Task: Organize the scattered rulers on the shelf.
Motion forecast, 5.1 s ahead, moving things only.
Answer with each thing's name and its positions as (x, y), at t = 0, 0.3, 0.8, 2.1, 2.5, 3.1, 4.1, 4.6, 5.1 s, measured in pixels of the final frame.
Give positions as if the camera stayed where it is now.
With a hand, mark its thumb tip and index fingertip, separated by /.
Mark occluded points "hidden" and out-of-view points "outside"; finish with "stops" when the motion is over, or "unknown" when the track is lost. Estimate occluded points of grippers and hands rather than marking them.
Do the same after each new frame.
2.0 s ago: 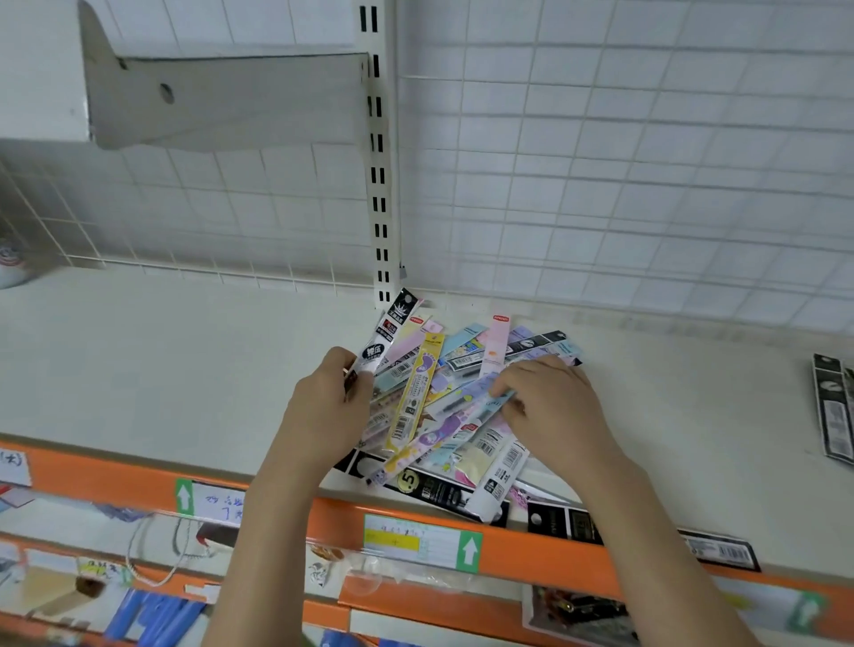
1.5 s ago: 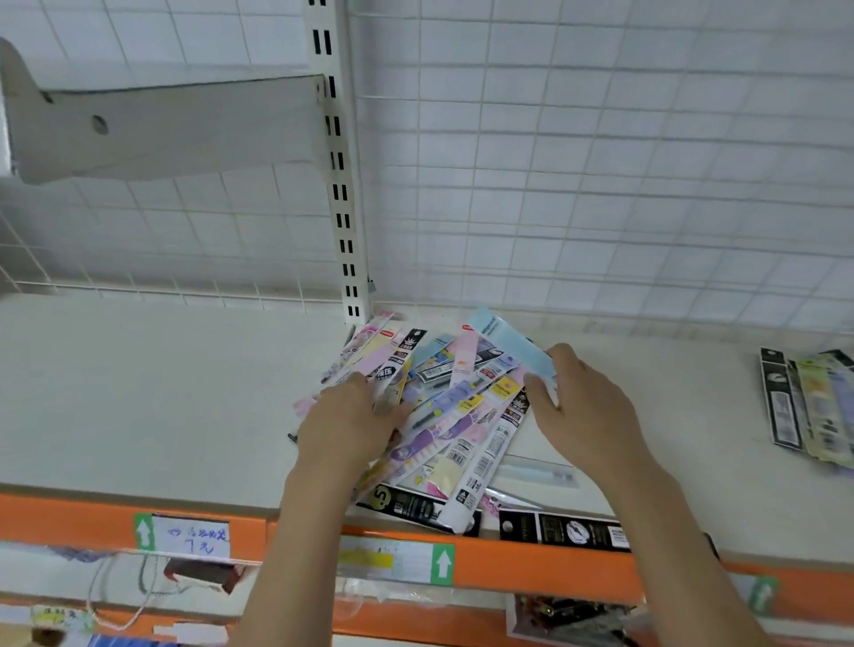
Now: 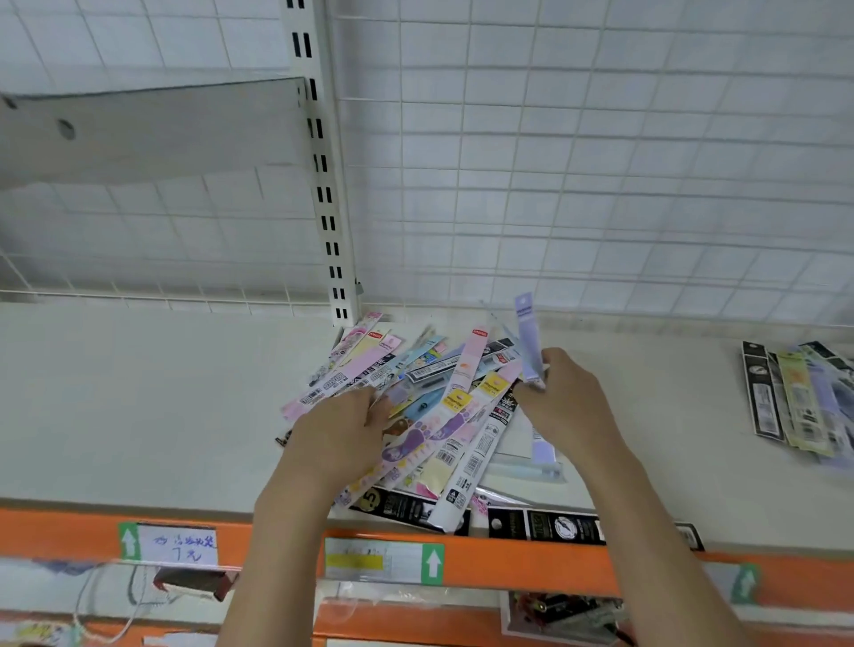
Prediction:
bunch of yellow and white ruler packs: (403, 363) (416, 406) (349, 337) (391, 344) (341, 339) (371, 335) (539, 366) (517, 341) (440, 348)
bunch of light blue ruler packs: (526, 347) (532, 343) (535, 345) (523, 354) (470, 340) (510, 307) (652, 372) (641, 350) (549, 398)
left hand: (384, 388)/(369, 422) (423, 429)/(391, 442) (342, 371)/(340, 381) (383, 373)/(370, 394) (325, 368)/(319, 387) (368, 357)/(351, 377) (535, 392)/(503, 403) (501, 370)/(486, 386) (429, 384)/(420, 394)
right hand: (526, 384)/(529, 378) (536, 377)/(546, 396) (523, 361)/(525, 380) (525, 376)/(537, 402) (462, 351)/(485, 370) (505, 329)/(512, 346) (640, 381)/(655, 431) (625, 368)/(618, 382) (544, 429)/(577, 441)

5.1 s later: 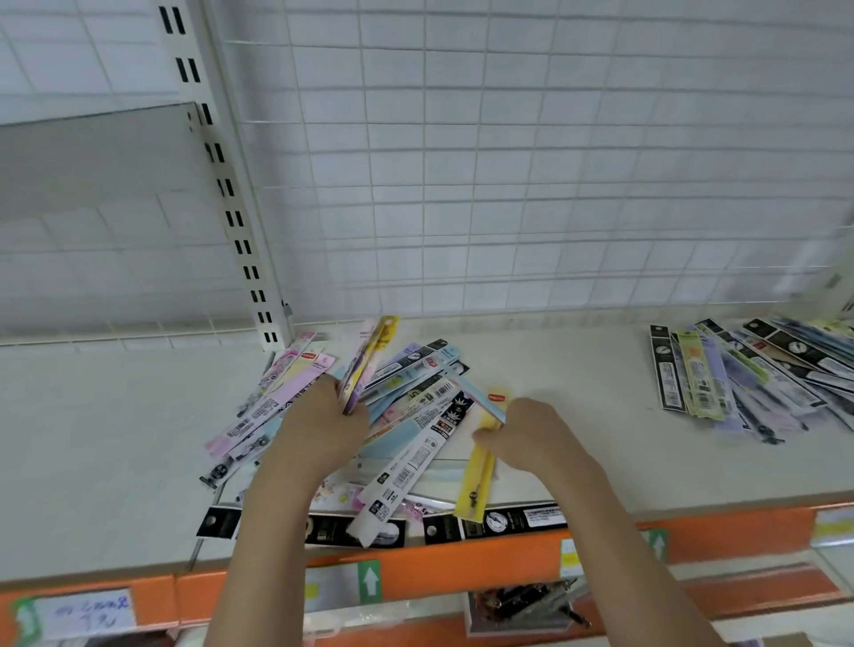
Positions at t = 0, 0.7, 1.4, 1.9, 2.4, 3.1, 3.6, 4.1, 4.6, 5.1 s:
bunch of yellow and white ruler packs: (366, 363) (410, 397) (291, 353) (240, 376) (225, 384) (237, 388) (262, 349) (308, 349) (315, 352) (269, 332)
bunch of light blue ruler packs: (478, 399) (504, 347) (428, 377) (374, 423) (423, 367) (429, 362) (496, 294) (500, 318) (430, 314) (378, 334)
white ruler pack with black end: (411, 467) (414, 446) (350, 367) (275, 355) hidden hidden hidden hidden hidden hidden
left hand: (359, 400)/(347, 412) (409, 430)/(377, 444) (297, 384)/(289, 385) (266, 395)/(243, 407) (227, 413)/(244, 415) (248, 418)/(243, 434) (275, 377)/(264, 391) (313, 384)/(297, 396) (307, 383)/(292, 396) (265, 362)/(252, 374)
right hand: (477, 429)/(505, 436) (506, 389)/(522, 379) (438, 396)/(440, 405) (381, 453)/(394, 447) (413, 396)/(431, 379) (434, 377)/(446, 382) (460, 312)/(489, 331) (464, 338)/(483, 364) (440, 340)/(448, 355) (378, 357)/(400, 356)

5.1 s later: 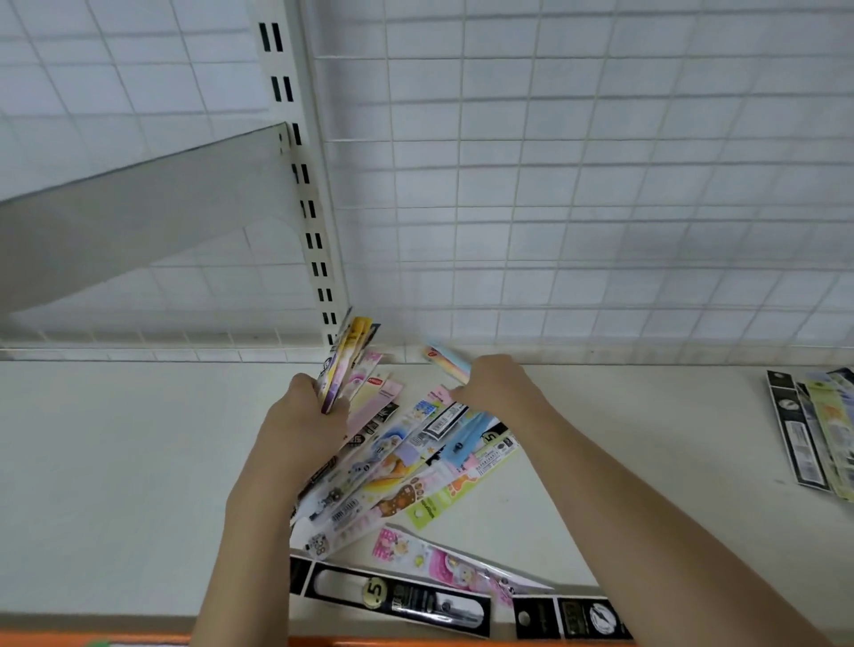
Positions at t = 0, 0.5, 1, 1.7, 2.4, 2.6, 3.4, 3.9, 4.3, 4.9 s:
bunch of yellow and white ruler packs: (343, 363) (387, 408) (358, 382) (384, 395) (466, 370) (440, 345) (480, 341) (650, 381) (590, 371) (775, 389)
bunch of light blue ruler packs: (450, 364) (489, 354) (472, 365) (518, 360) (579, 396) (532, 381) (669, 326) (764, 364) (846, 337) outside
blue ruler pack with red logo: (467, 438) (467, 438) (467, 438) (507, 439) (507, 430) (507, 430) hidden hidden hidden hidden
left hand: (338, 394)/(325, 409) (414, 448)/(357, 454) (345, 412)/(333, 436) (382, 431)/(366, 446) (446, 404)/(439, 411) (430, 381)/(418, 395) (505, 383)/(502, 386) (702, 417)/(689, 421) (646, 415)/(628, 428) (815, 440)/(814, 448)
right hand: (450, 389)/(472, 389) (508, 399)/(518, 396) (470, 387)/(500, 405) (514, 401)/(525, 415) (574, 429)/(587, 443) (539, 410)/(551, 421) (630, 356)/(640, 345) (707, 400)/(730, 405) (794, 389)/(828, 407) outside

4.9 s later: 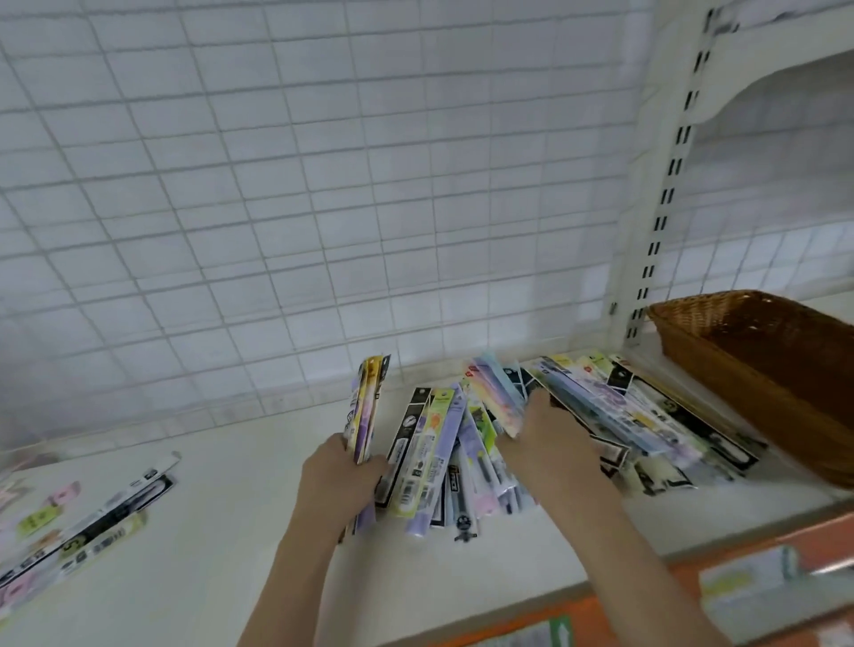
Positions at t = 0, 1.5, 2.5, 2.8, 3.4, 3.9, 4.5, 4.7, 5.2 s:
bunch of yellow and white ruler packs: (363, 414) (403, 448) (389, 441) stops
bunch of light blue ruler packs: (496, 395) (496, 426) stops
black ruler pack with barcode: outside outside outside outside (89, 597) (28, 599) (73, 539) (72, 547) (63, 546)
left hand: (376, 459)/(363, 470) (392, 437)/(371, 452) (58, 589)/(69, 601) outside outside outside outside outside outside
right hand: (502, 427)/(530, 405) (536, 410)/(544, 410) (276, 500)/(270, 487) (101, 603)/(110, 601) (34, 637)/(50, 643) outside outside/(18, 601) outside/(13, 606) outside

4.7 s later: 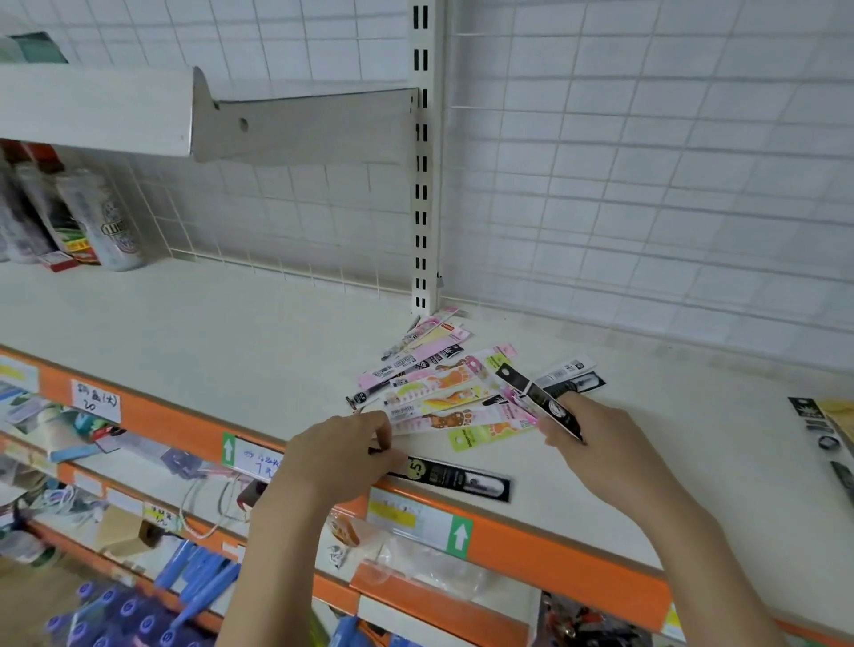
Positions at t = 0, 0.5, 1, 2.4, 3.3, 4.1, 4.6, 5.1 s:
black ruler pack with barcode: (539, 399) (533, 395) (584, 376) (517, 368) (552, 348) (644, 380) (559, 381) (543, 393)
black ruler pack marked 5: (434, 474) (412, 469) (352, 378) (392, 317) (379, 327) (457, 348) (429, 325) (413, 315)
pink ruler pack with bear: (454, 420) (454, 420) (454, 420) (454, 420) (523, 413) (636, 443) (556, 391) hidden
lime green ruler pack: (494, 432) (494, 432) (494, 432) (494, 432) (494, 432) (494, 432) (494, 432) (517, 410)
left hand: (408, 441)/(387, 443) (381, 416)/(364, 430) (351, 348)/(357, 331) (396, 327)/(385, 346) (406, 358)/(380, 353) (449, 353)/(443, 355) (436, 341)/(426, 353) (419, 320)/(410, 354)
right hand: (538, 416)/(551, 428) (537, 414)/(542, 422) (568, 383)/(570, 411) (502, 379)/(516, 408) (526, 371)/(537, 362) (632, 427)/(626, 412) (556, 412)/(568, 420) (539, 408)/(543, 418)

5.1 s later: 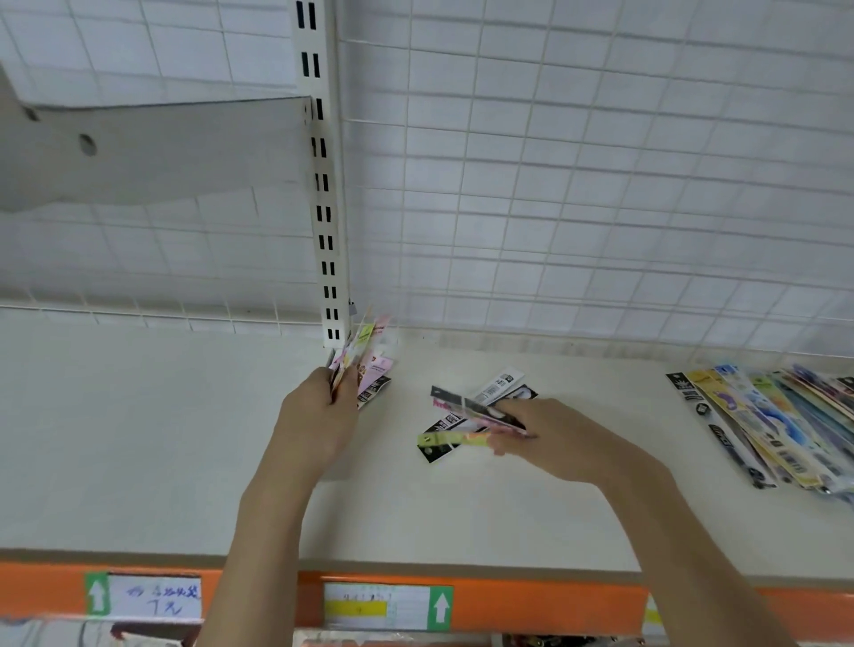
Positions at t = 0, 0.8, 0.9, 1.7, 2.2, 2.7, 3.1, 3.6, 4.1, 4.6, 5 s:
black ruler pack with barcode: (478, 411) (474, 392) (473, 397) (472, 369) (448, 376) (462, 359) (524, 326) (513, 327) (527, 330) (484, 336) (542, 322)
black ruler pack marked 5: (347, 363) (344, 357) (348, 359) (357, 362) (294, 361) (331, 340) (344, 342) (315, 312) (337, 365) (342, 375) (369, 332)
black ruler pack with clear window: (460, 435) (455, 429) (456, 427) (467, 389) (445, 389) hidden hidden hidden hidden hidden hidden
white ruler pack with black end: (487, 396) (487, 396) (487, 396) (481, 410) (453, 393) hidden hidden hidden hidden hidden hidden
pink and cream ruler pack: (372, 370) (372, 370) (372, 370) (372, 370) (372, 370) (372, 370) (372, 370) (372, 370) (333, 400) (337, 392) (358, 380)
left hand: (346, 362)/(341, 403) (357, 370)/(343, 400) (361, 373)/(351, 400) (360, 371)/(346, 401) (287, 374)/(288, 395) (349, 352)/(315, 367) (344, 358)/(324, 370) (304, 339)/(302, 340) (332, 394)/(312, 397) (364, 397)/(317, 404) (362, 349)/(361, 363)
right hand: (487, 434)/(494, 445) (473, 424)/(499, 424) (475, 418)/(492, 428) (474, 402)/(485, 384) (459, 393)/(473, 387) (482, 373)/(489, 370) (498, 342)/(525, 359) (489, 340)/(490, 348) (498, 345)/(511, 365) (474, 353)/(494, 370) (519, 334)/(534, 365)

